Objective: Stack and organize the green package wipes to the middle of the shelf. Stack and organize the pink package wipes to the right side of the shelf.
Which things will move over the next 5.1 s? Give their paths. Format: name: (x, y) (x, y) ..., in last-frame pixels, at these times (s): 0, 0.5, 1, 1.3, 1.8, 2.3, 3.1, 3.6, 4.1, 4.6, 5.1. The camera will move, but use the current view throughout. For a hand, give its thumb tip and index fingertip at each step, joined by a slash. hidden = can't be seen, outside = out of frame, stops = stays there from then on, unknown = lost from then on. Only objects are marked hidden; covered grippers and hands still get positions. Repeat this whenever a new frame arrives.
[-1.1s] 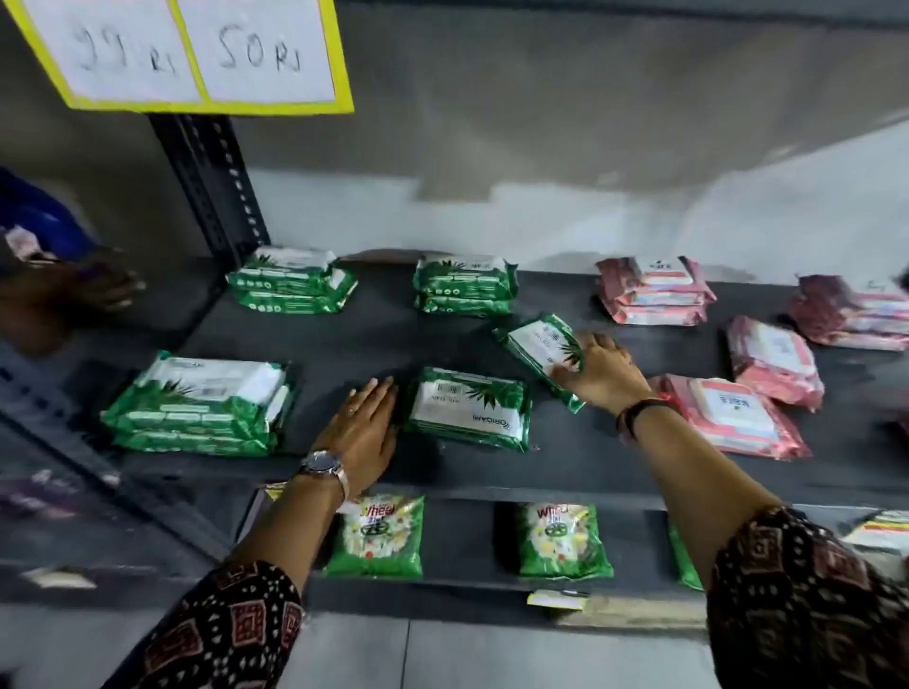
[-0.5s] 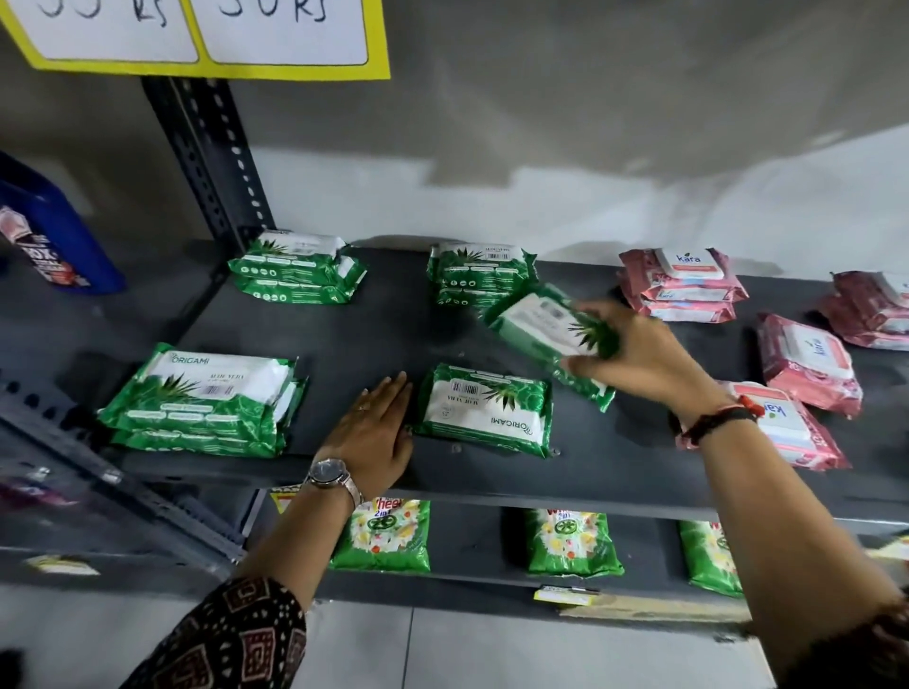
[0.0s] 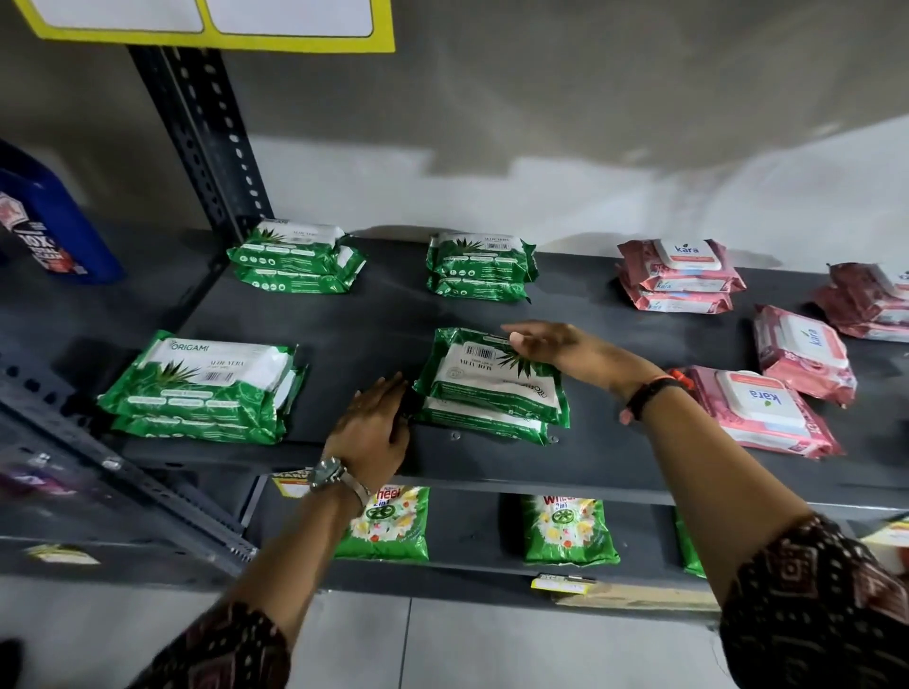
green wipes pack: (497, 369) (497, 376) (503, 370) (492, 372) (492, 380) (488, 388) stops
green wipes pack: (486, 412) (498, 411) (495, 413) (505, 406) (495, 420) (488, 429) (496, 430) stops
pink wipes pack: (804, 352) (804, 352) (804, 352) (804, 352) (804, 352) (804, 352) (805, 344) (792, 345) (784, 340) (747, 381) (743, 385)
pink wipes pack: (757, 411) (757, 411) (757, 411) (757, 411) (757, 411) (757, 411) (757, 411) (757, 411) (757, 411) (757, 411) (763, 434)
left hand: (401, 411)/(404, 373) (483, 344)/(447, 353) (503, 372)/(470, 362) (456, 367)/(422, 361) (451, 344)/(442, 352) (445, 347)/(437, 356) (670, 403)/(645, 357) (638, 415)/(615, 373) (645, 417)/(612, 377) (673, 381)/(637, 366) (733, 360)/(687, 379)
right hand: (506, 345)/(495, 330) (504, 360)/(515, 373) (511, 335)/(519, 332) (517, 332)/(530, 335) (520, 358)/(548, 364) (517, 369)/(542, 383) (811, 376)/(794, 356) (763, 343)/(835, 340) (825, 380)/(833, 303) (795, 413)/(765, 337) (830, 347)/(783, 351)

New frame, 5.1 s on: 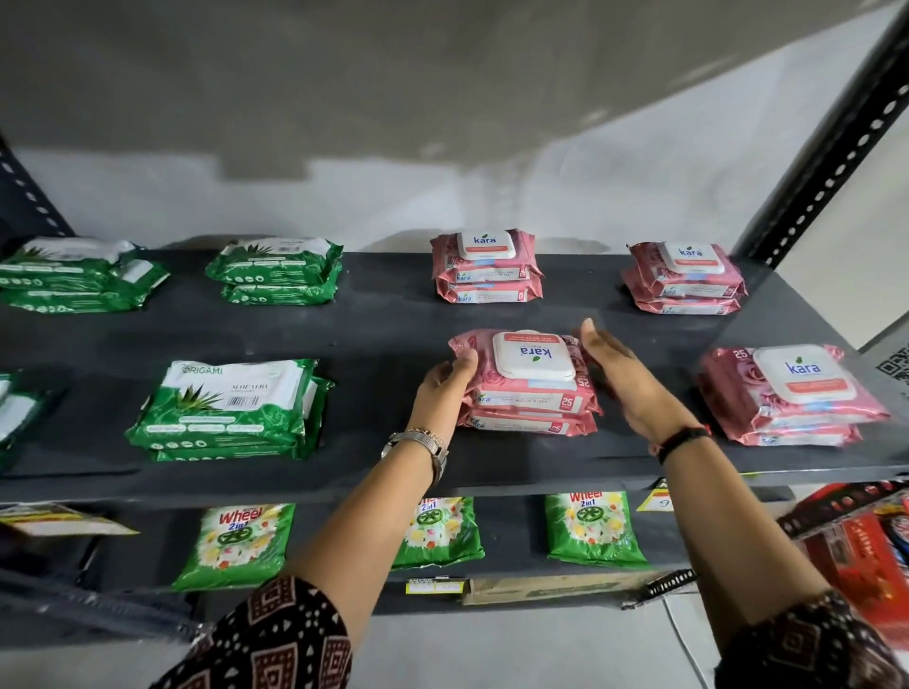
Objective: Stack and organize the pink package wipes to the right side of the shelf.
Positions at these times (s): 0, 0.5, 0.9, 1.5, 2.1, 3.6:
pink wipes pack: (523, 369) (516, 378) (505, 378) (508, 374) (510, 378) (501, 384)
pink wipes pack: (525, 416) (508, 424) (504, 438) (511, 423) (513, 428) (498, 433)
left hand: (481, 347)/(469, 368) (442, 357)/(408, 376) (448, 318)/(438, 341) (450, 347)/(423, 349) (464, 354)/(464, 366) (274, 342)/(262, 308)
right hand: (570, 325)/(554, 333) (580, 328)/(559, 348) (549, 363)/(541, 367) (560, 349)/(558, 366) (563, 355)/(555, 348) (472, 335)/(486, 298)

